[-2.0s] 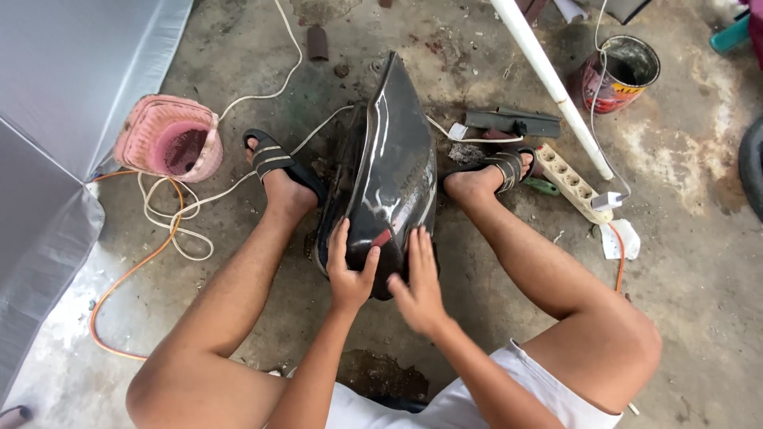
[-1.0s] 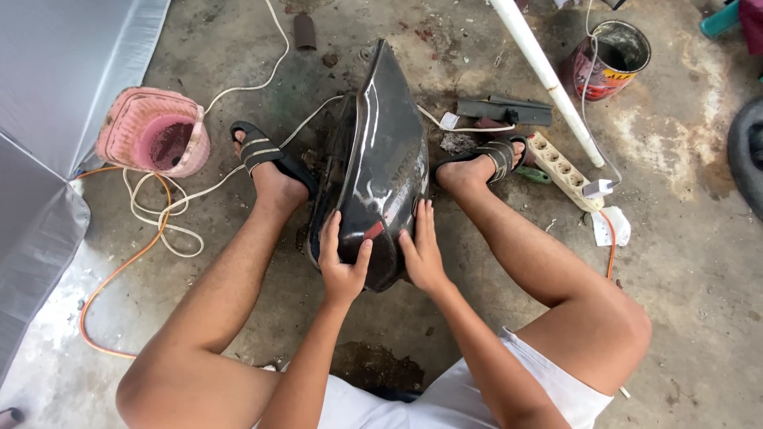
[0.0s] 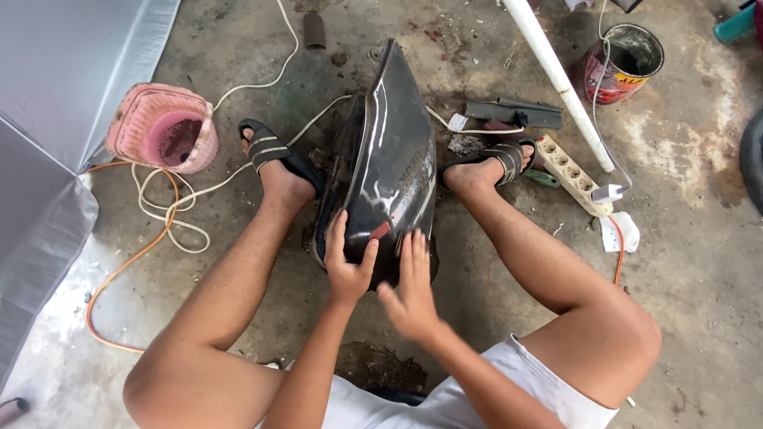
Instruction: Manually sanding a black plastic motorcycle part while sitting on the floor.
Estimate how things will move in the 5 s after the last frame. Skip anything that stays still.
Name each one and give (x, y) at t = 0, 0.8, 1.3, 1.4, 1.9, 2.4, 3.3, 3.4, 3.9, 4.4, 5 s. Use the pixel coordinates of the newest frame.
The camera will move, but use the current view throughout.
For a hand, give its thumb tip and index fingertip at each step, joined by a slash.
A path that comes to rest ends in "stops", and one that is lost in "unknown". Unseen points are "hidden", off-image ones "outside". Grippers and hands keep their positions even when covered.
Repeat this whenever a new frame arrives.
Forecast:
small dark piece of sandpaper: hidden hidden (415, 210) (418, 209) (410, 218) (401, 228) (396, 225) (401, 212) (411, 186) (407, 193) (403, 201)
right hand: (381, 279)/(408, 230) (380, 274)/(411, 228) (389, 247)/(414, 206) (398, 241)/(420, 204) (387, 254)/(410, 211) (380, 267)/(403, 217) (375, 267)/(396, 212) (377, 254)/(399, 201) (395, 225)/(407, 184) (389, 236)/(403, 192) (390, 235)/(402, 191)

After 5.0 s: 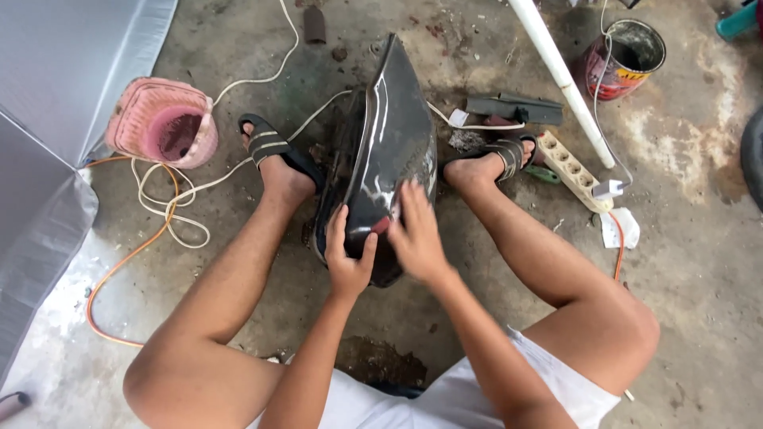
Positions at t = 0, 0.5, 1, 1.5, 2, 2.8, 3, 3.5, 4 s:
small dark piece of sandpaper: (402, 193) (410, 182) (401, 152) (399, 227) (408, 215) (409, 211) (408, 204) (397, 217) (411, 194)
right hand: (389, 227)/(401, 182) (393, 221)/(410, 178) (387, 172)/(399, 141) (384, 272)/(401, 215) (394, 257)/(407, 206) (389, 251)/(408, 201) (390, 243)/(407, 197) (386, 256)/(400, 204) (393, 234)/(407, 189)

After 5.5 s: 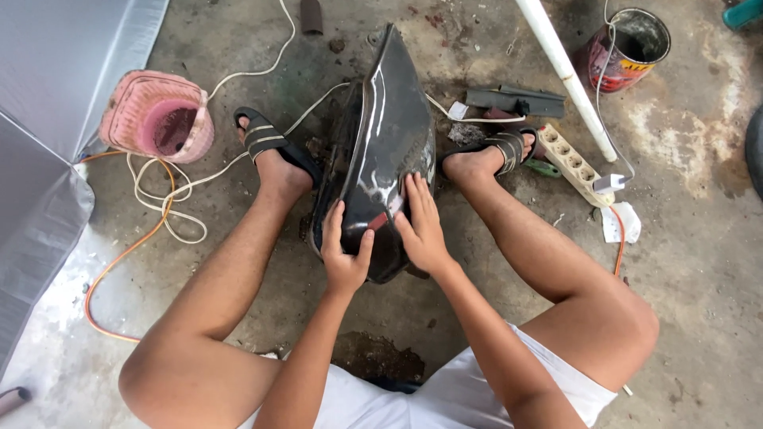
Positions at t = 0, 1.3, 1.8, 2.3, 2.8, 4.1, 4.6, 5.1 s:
small dark piece of sandpaper: (407, 185) (406, 193) (403, 184) (405, 189) (401, 200) (407, 163) (417, 212) (399, 213)
right hand: (391, 224)/(403, 183) (385, 237)/(403, 187) (386, 228)/(403, 181) (388, 228)/(406, 182) (380, 244)/(400, 192) (387, 200)/(408, 157) (401, 250)/(414, 208) (379, 256)/(398, 201)

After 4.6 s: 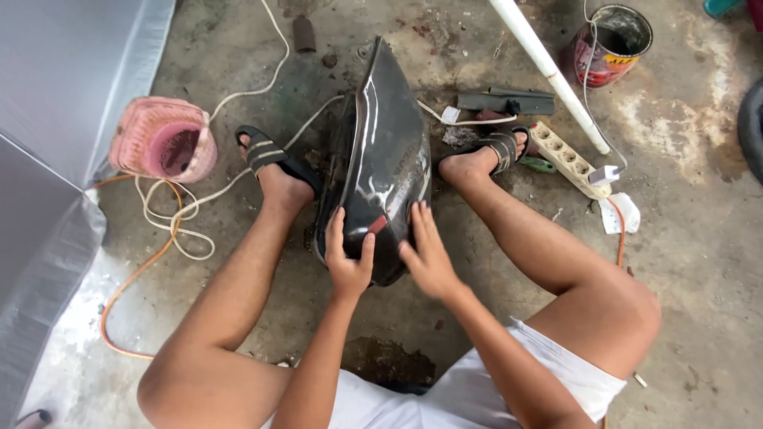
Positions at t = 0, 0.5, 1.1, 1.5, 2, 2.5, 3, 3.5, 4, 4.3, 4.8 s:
small dark piece of sandpaper: (414, 212) (396, 214) (400, 194) (403, 181) (398, 182) (392, 183) (390, 187) (397, 178) (383, 195) (379, 193) (402, 169)
right hand: (401, 250)/(411, 208) (379, 257)/(394, 203) (388, 237)/(396, 187) (390, 225)/(397, 179) (374, 238)/(378, 185) (380, 229)/(385, 180) (386, 225)/(389, 182) (388, 216)/(389, 173) (381, 230)/(381, 183) (383, 225)/(381, 179) (396, 204)/(394, 168)

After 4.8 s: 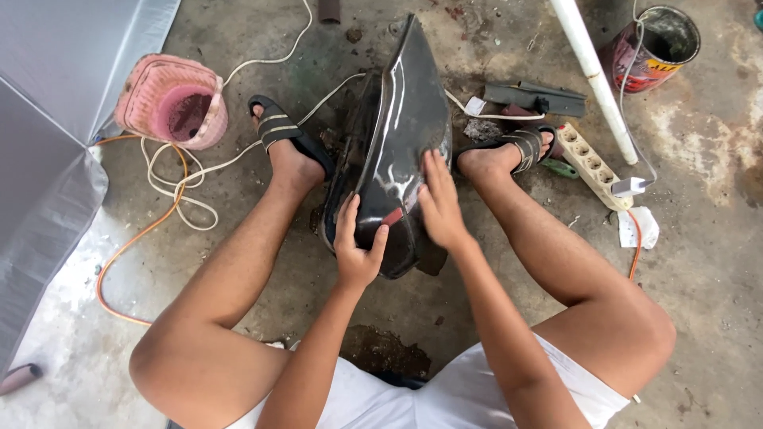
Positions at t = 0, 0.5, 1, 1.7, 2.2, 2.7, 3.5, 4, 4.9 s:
small dark piece of sandpaper: (426, 161) (398, 187) (417, 156) (416, 152) (414, 147) (409, 199) (407, 178) (417, 156) (411, 173)
right hand: (415, 198)/(417, 160) (395, 221)/(400, 175) (407, 196)/(410, 155) (409, 191)/(413, 154) (406, 172)/(413, 138) (388, 246)/(406, 191) (391, 216)/(405, 167) (397, 187)/(416, 148) (390, 212)/(407, 161)

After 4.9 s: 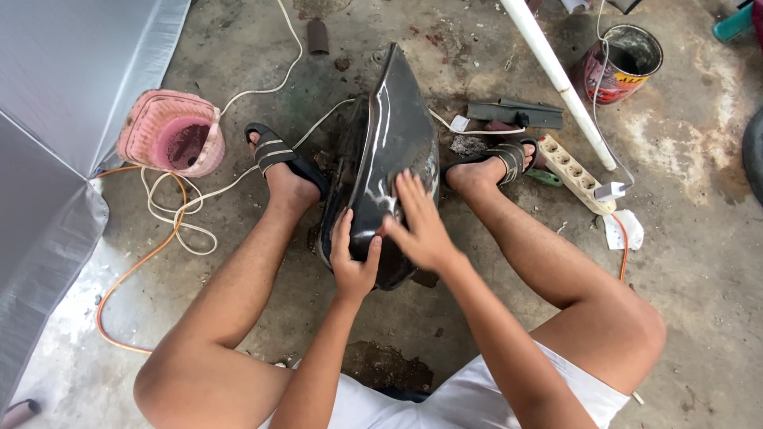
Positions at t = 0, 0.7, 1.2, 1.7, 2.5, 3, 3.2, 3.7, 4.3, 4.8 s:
small dark piece of sandpaper: (399, 185) (399, 166) (399, 198) (401, 180) (394, 199) (405, 159) (405, 152) (412, 136) (407, 159) (420, 197)
right hand: (382, 222)/(395, 174) (386, 195)/(397, 157) (386, 237)/(396, 186) (392, 210)/(399, 171) (380, 241)/(392, 190) (393, 182)/(403, 151) (396, 170)/(405, 145) (401, 148)/(413, 131) (396, 180)/(405, 150) (406, 239)/(417, 195)

